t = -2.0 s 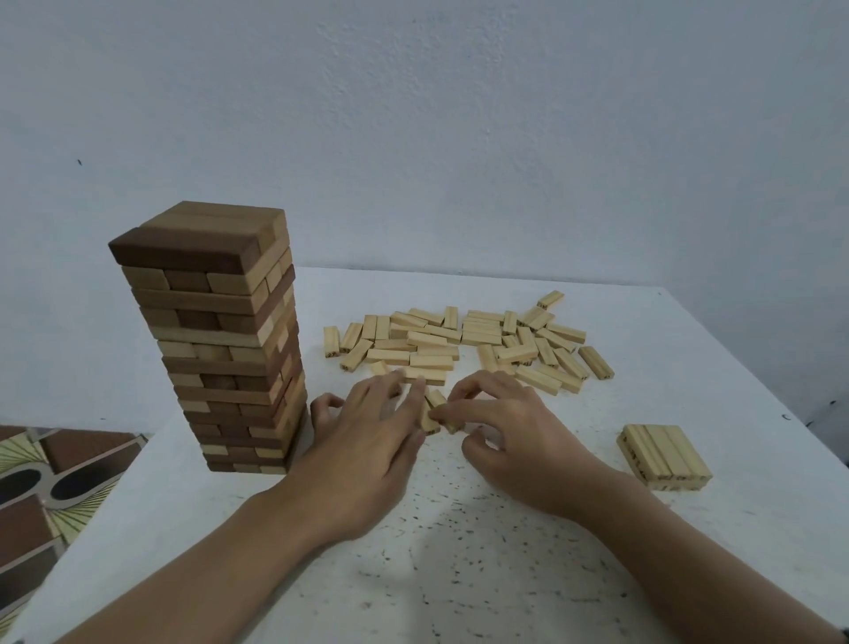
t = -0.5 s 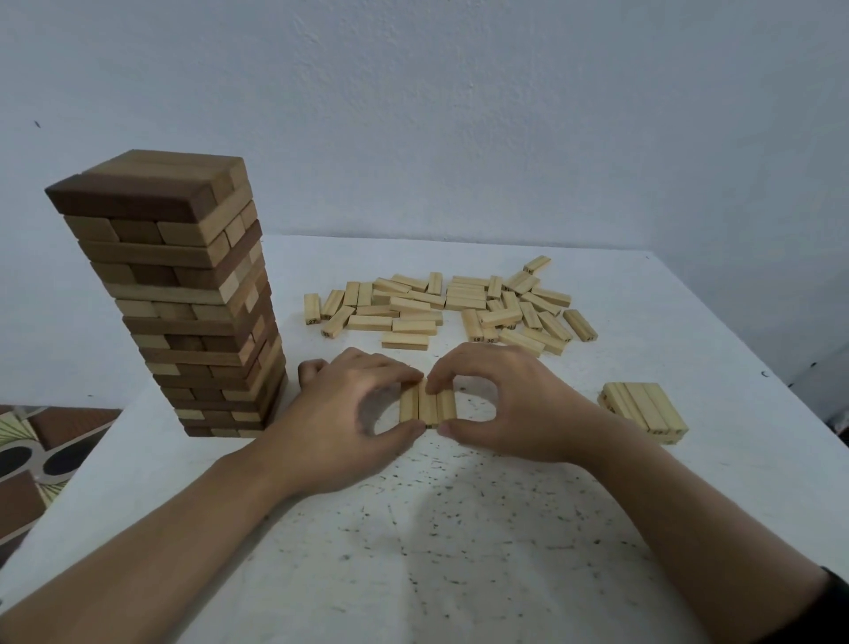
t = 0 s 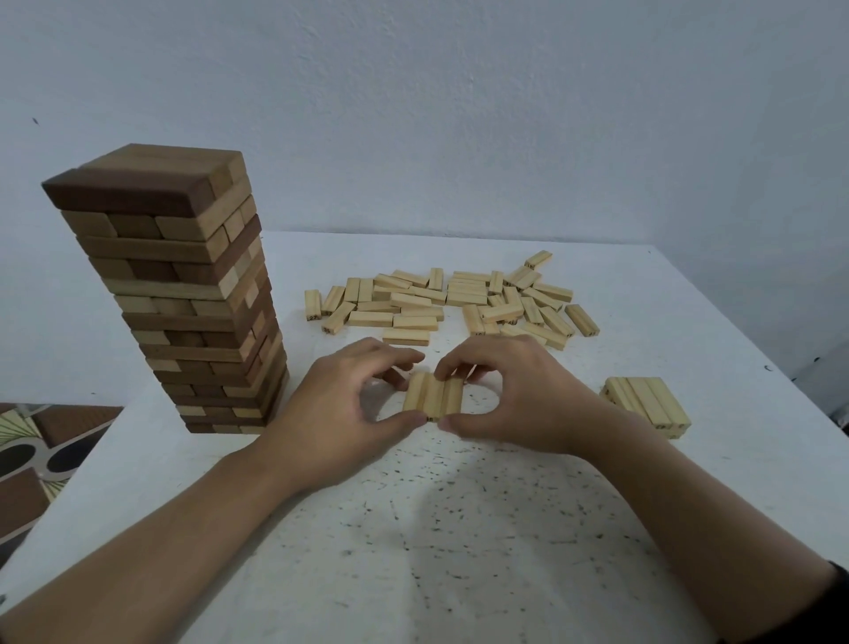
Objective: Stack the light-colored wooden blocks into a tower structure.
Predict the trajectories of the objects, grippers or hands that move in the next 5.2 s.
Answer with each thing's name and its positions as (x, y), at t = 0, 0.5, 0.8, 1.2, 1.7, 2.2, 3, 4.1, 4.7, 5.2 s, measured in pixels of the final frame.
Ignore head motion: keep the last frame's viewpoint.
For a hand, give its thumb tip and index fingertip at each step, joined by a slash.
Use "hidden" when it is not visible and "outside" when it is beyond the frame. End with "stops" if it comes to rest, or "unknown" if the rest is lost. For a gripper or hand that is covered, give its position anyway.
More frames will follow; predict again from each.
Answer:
row of three light wooden blocks: (434, 396) (432, 390) (433, 391) (433, 394) (436, 377) stops
left hand: (431, 414)/(427, 354) (430, 395)/(423, 352) (444, 415)/(413, 367) (426, 421)/(422, 370) (428, 393)/(413, 363) (418, 389)/(415, 353) (419, 391)/(417, 358) (426, 394)/(428, 348) (426, 396)/(423, 361) (427, 398)/(429, 352)
right hand: (437, 420)/(434, 378) (460, 395)/(436, 352) (443, 404)/(425, 357) (423, 415)/(431, 368) (432, 399)/(457, 333) (462, 398)/(468, 352) (455, 391)/(456, 344) (442, 395)/(441, 343) stops

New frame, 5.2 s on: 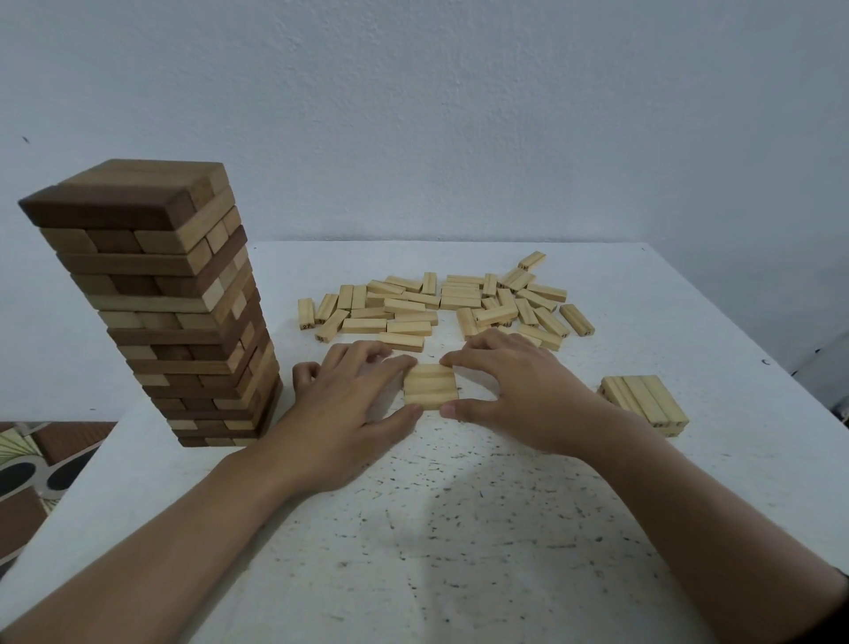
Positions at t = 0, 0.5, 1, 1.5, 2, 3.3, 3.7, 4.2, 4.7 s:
row of three light wooden blocks: (430, 385) (431, 388) (430, 393) (430, 393) (429, 396) (649, 369) (655, 385) (651, 392) (652, 391)
left hand: (420, 403)/(423, 357) (420, 406)/(419, 365) (422, 413)/(421, 374) (421, 415)/(421, 369) (421, 416)/(419, 375) (658, 393)/(622, 352) (657, 406)/(628, 366) (657, 413)/(628, 372) (659, 416)/(627, 372)
right hand: (437, 401)/(435, 349) (438, 403)/(433, 352) (441, 411)/(436, 360) (440, 413)/(437, 360) (441, 414)/(435, 364) (670, 393)/(643, 354) (683, 410)/(649, 369) (681, 418)/(646, 378) (684, 420)/(649, 373)

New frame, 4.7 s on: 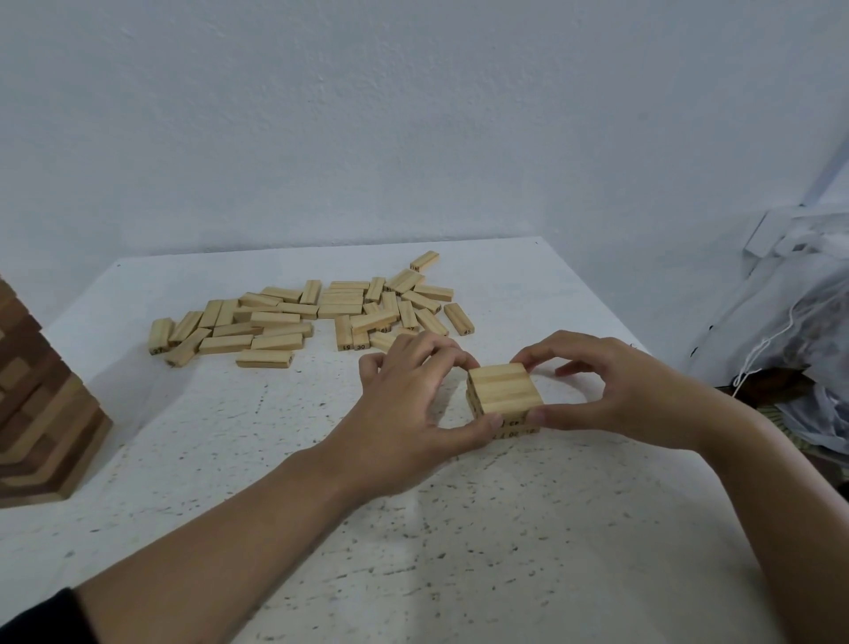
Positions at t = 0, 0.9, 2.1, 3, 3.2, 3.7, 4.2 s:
row of three light wooden blocks: hidden hidden hidden (307, 375) (298, 397) (298, 407) (294, 420)
left hand: (506, 415)/(486, 371) (504, 416)/(486, 373) (362, 358)/(359, 324) (295, 396)/(329, 400) (283, 424)/(308, 423) (293, 445)/(303, 415) (292, 450)/(294, 400)
right hand: (533, 416)/(509, 370) (533, 418)/(510, 367) (433, 363)/(419, 343) (346, 385)/(347, 395) (321, 382)/(315, 394) (326, 419)/(309, 395) (318, 431)/(301, 379)

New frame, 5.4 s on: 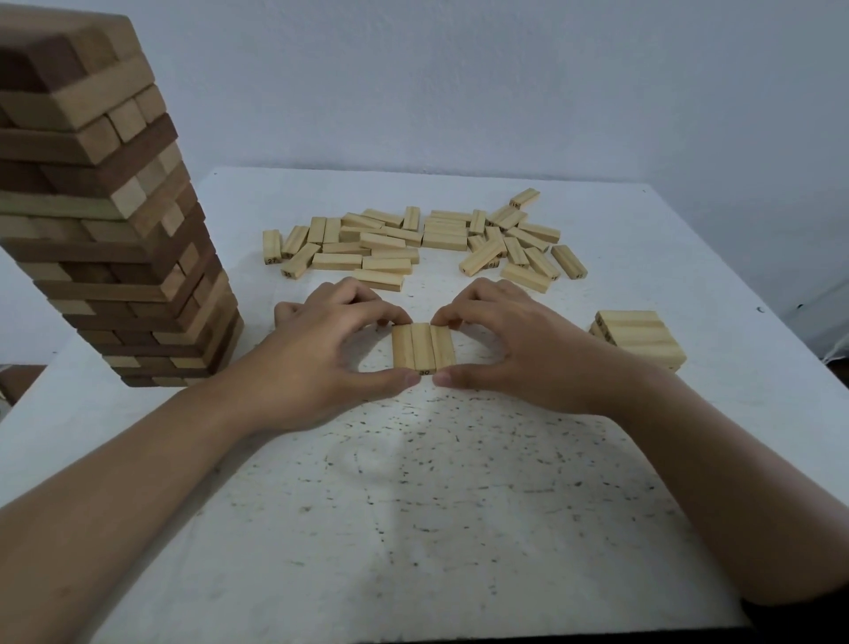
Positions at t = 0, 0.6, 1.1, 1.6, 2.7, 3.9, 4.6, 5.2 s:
row of three light wooden blocks: (423, 347) (423, 347) (428, 332) (541, 297) (649, 325) stops
left hand: (423, 375)/(418, 326) (428, 377)/(418, 325) (432, 373)/(424, 309) (562, 336)/(539, 272) (679, 354)/(644, 303) (673, 359)/(639, 308) (672, 323)/(638, 288) (411, 290)/(408, 262)
right hand: (430, 375)/(425, 320) (432, 376)/(425, 322) (435, 369)/(434, 312) (558, 338)/(536, 277) (687, 356)/(643, 310) (685, 359)/(641, 309) (683, 314)/(641, 288) (528, 278)/(502, 265)

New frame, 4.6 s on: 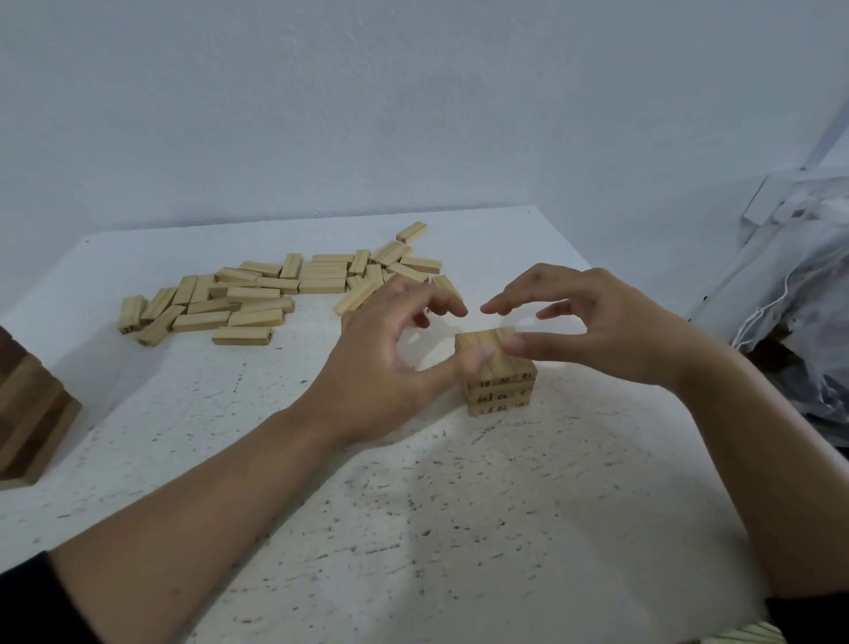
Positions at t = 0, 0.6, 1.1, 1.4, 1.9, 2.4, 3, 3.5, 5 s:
row of three light wooden blocks: hidden hidden (220, 331) (222, 331) (231, 342) (230, 356) (246, 383) (240, 383) (252, 387)
left hand: (492, 349)/(473, 316) (255, 346)/(258, 316) (226, 359)/(196, 314) (231, 356)/(212, 308) (235, 377)/(235, 342) (226, 376)/(235, 361) (243, 399)/(247, 361) (248, 403)/(236, 331) (242, 400)/(235, 341)
right hand: (505, 339)/(481, 315) (337, 325)/(333, 311) (263, 346)/(253, 332) (267, 353)/(249, 333) (286, 347)/(271, 351) (289, 350)/(263, 356) (292, 380)/(263, 368) (253, 402)/(256, 367) (299, 380)/(271, 353)

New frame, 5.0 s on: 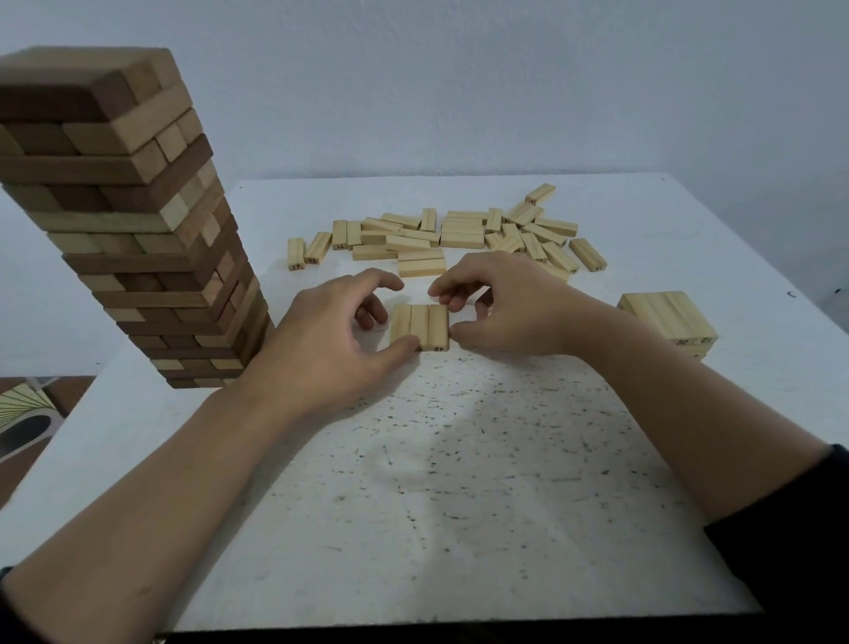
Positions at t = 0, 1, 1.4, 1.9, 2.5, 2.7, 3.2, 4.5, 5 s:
row of three light wooden blocks: (419, 327) (430, 322) (431, 325) (432, 325) (433, 325) (431, 324) (432, 325) (435, 336) (442, 315)
left hand: (419, 336)/(409, 283) (432, 336)/(408, 303) (415, 341)/(402, 284) (418, 339)/(406, 286) (419, 341)/(403, 285) (422, 340)/(404, 277) (425, 338)/(421, 290) (435, 358)/(418, 327) (437, 335)/(425, 305)
right hand: (459, 325)/(431, 298) (428, 344)/(441, 298) (457, 343)/(465, 293) (456, 339)/(463, 293) (451, 344)/(464, 292) (447, 341)/(461, 272) (442, 346)/(446, 293) (453, 352)/(443, 300) (462, 332)/(454, 293)

